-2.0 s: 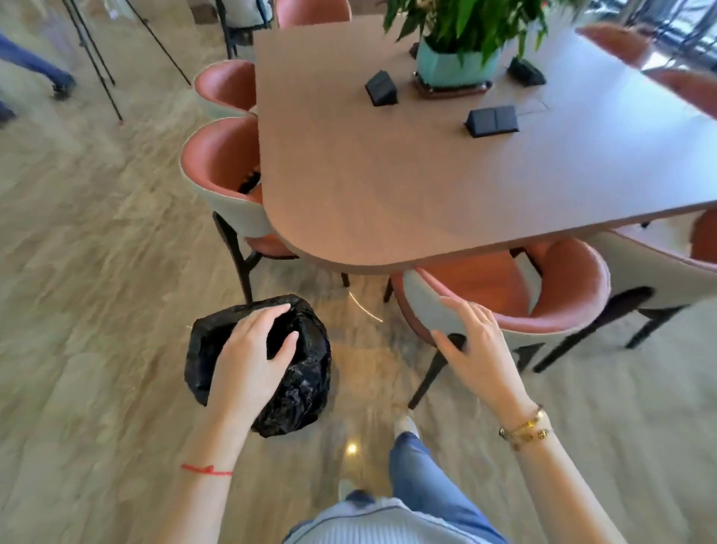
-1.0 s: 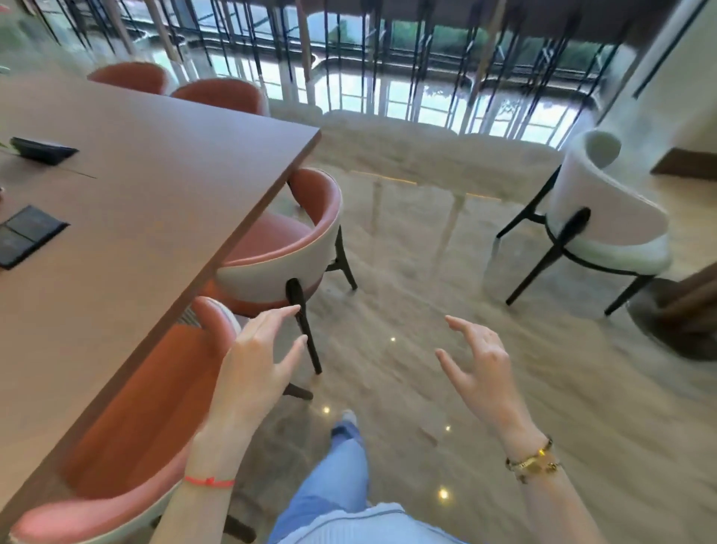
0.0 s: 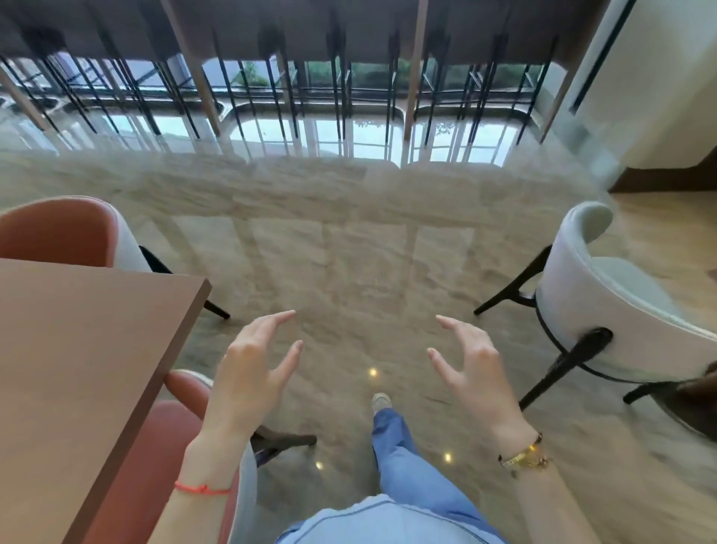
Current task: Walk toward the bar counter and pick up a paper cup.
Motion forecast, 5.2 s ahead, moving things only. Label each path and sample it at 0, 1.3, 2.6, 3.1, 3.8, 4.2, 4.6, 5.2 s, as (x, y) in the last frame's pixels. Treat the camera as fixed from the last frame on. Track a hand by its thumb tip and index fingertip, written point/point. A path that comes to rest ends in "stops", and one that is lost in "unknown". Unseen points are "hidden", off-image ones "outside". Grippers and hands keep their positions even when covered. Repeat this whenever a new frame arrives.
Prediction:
left hand: (301, 345)/(295, 312) (223, 69)/(218, 61) outside outside outside outside outside outside
right hand: (431, 351)/(437, 319) (283, 71)/(284, 61) outside outside outside outside outside outside

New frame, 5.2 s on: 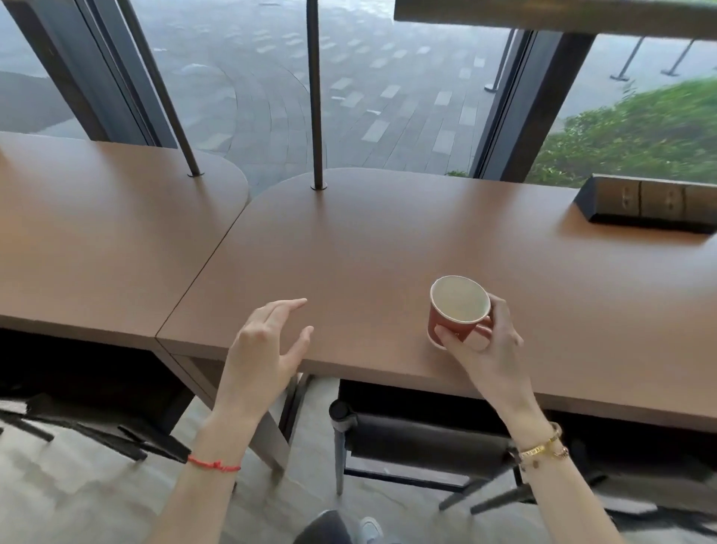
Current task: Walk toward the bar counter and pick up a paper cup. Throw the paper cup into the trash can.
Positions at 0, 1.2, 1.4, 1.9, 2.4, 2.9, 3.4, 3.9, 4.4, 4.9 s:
left hand: (309, 330)/(304, 301) outside outside unknown

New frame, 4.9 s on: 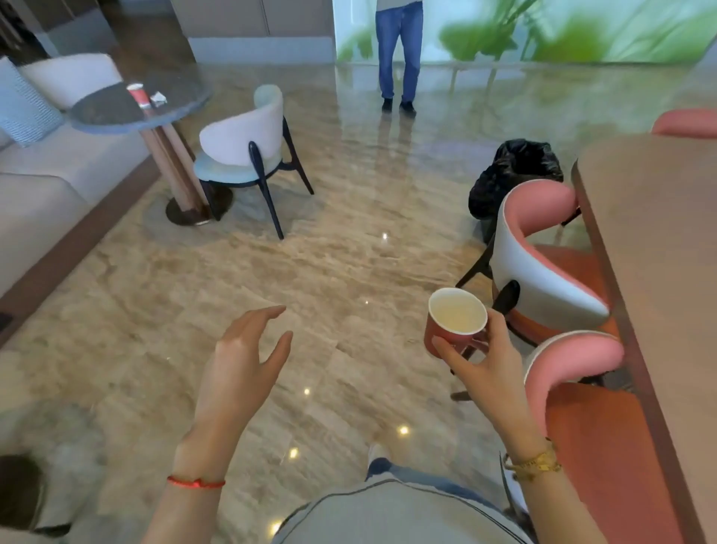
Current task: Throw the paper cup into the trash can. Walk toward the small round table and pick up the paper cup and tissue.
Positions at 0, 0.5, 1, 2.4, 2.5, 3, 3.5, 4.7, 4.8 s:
red paper cup: (454, 321) (449, 181) (478, 98) (529, 122) (527, 111) hidden hidden hidden hidden
left hand: (287, 337)/(283, 310) (346, 181)/(344, 169) (403, 92)/(403, 86) (494, 69)/(496, 66) (494, 63)/(496, 60) (464, 51)/(462, 47) (393, 67)/(386, 63) (179, 72)/(169, 68) (164, 66)/(154, 63)
right hand: (434, 343)/(465, 308) (435, 191)/(458, 175) (465, 107)/(487, 95) (537, 113)/(551, 116) (538, 101)/(548, 102) (514, 61)/(519, 54) (442, 58)/(440, 52) (224, 61)/(218, 54) (210, 56)/(204, 49)

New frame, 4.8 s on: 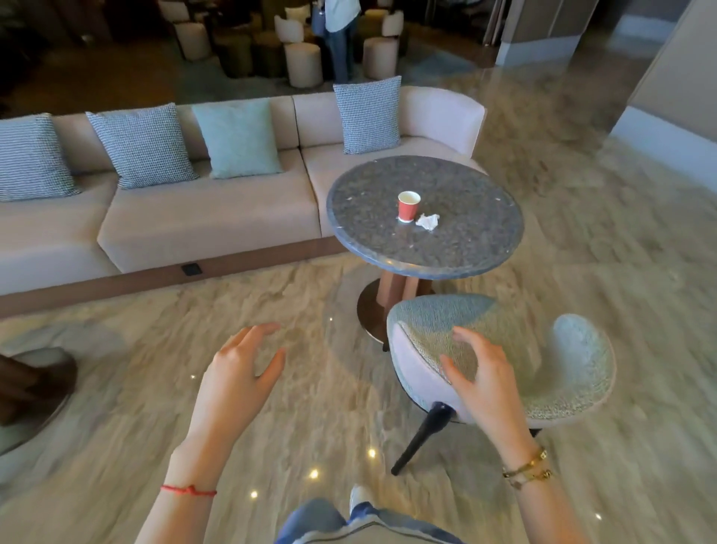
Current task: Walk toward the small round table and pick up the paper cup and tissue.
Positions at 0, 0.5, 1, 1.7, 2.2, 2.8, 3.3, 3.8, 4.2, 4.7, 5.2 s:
red paper cup: (408, 206) (408, 206) (408, 206) (408, 206) (397, 188) (366, 176) (363, 209) (431, 357) outside outside hidden
crumpled white tissue: (427, 222) (427, 222) (427, 222) (424, 222) (433, 203) (430, 209) (399, 286) (398, 522) outside hidden hidden
left hand: (281, 354)/(279, 329) (333, 217)/(328, 198) (378, 191)/(374, 175) (409, 210)/(405, 197) (399, 193)/(393, 178) (366, 185)/(363, 165) (352, 224)/(363, 197) (401, 372)/(441, 345) outside unknown
right hand: (442, 361)/(453, 332) (417, 238)/(429, 226) (424, 206)/(436, 203) (423, 224)/(429, 220) (432, 205)/(435, 200) (426, 209)/(434, 202) (393, 284)/(403, 283) (396, 507)/(411, 527) outside unknown

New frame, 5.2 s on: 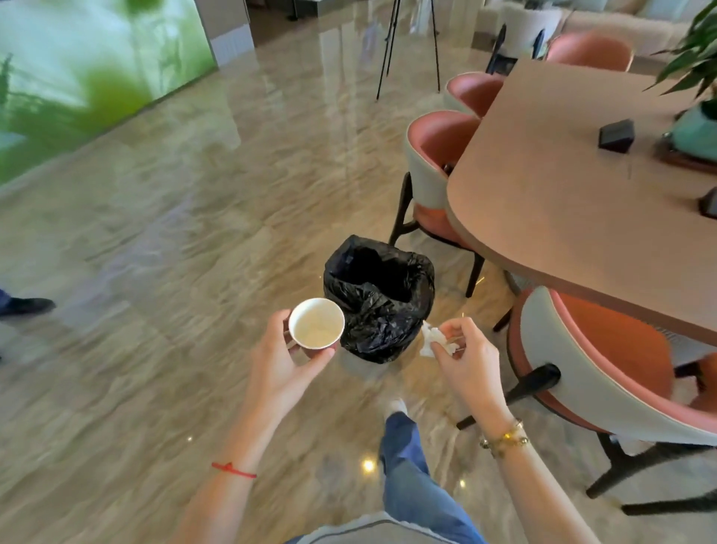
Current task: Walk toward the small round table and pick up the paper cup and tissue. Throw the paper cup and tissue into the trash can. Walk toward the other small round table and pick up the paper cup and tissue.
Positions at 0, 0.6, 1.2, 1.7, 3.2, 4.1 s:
red paper cup: (316, 326) (349, 204) (356, 219) (356, 219) hidden hidden
crumpled white tissue: (436, 341) (402, 214) (384, 205) (384, 205) hidden hidden
left hand: (335, 354)/(301, 314) (361, 212)/(340, 196) (351, 197)/(345, 190) (334, 167)/(335, 158) outside unknown
right hand: (434, 343)/(441, 333) (401, 215)/(405, 211) (400, 201)/(402, 201) (409, 185)/(419, 175) outside unknown

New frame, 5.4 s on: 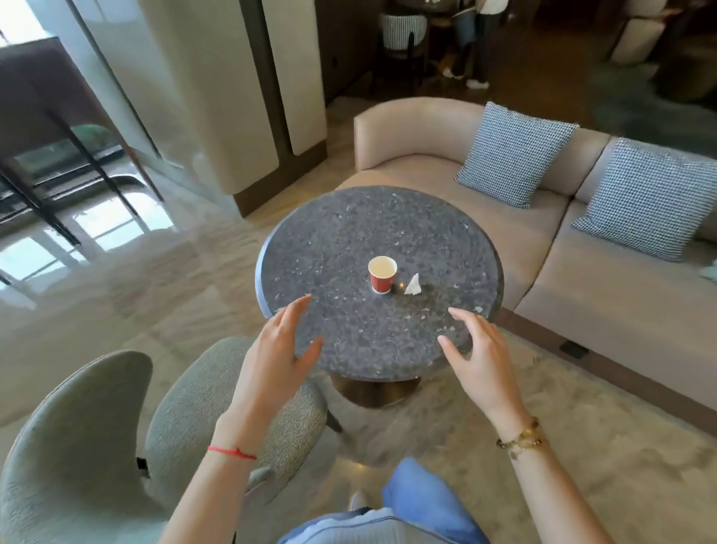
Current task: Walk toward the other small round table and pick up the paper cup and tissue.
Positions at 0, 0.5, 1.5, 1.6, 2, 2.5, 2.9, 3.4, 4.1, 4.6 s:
red paper cup: (382, 275) (382, 275) (377, 255) (376, 249) (382, 254) (443, 327) outside hidden hidden hidden
small white tissue: (412, 285) (412, 285) (421, 267) (428, 260) (468, 283) (545, 440) outside hidden hidden hidden
left hand: (322, 338)/(310, 296) (377, 272)/(357, 236) (387, 261)/(369, 240) (387, 256)/(368, 234) (391, 270)/(378, 235) (439, 353)/(447, 304) outside/(640, 536) unknown
right hand: (442, 338)/(449, 313) (427, 270)/(430, 256) (426, 267)/(422, 263) (430, 261)/(430, 253) (470, 286)/(475, 276) (543, 443)/(565, 435) outside unknown

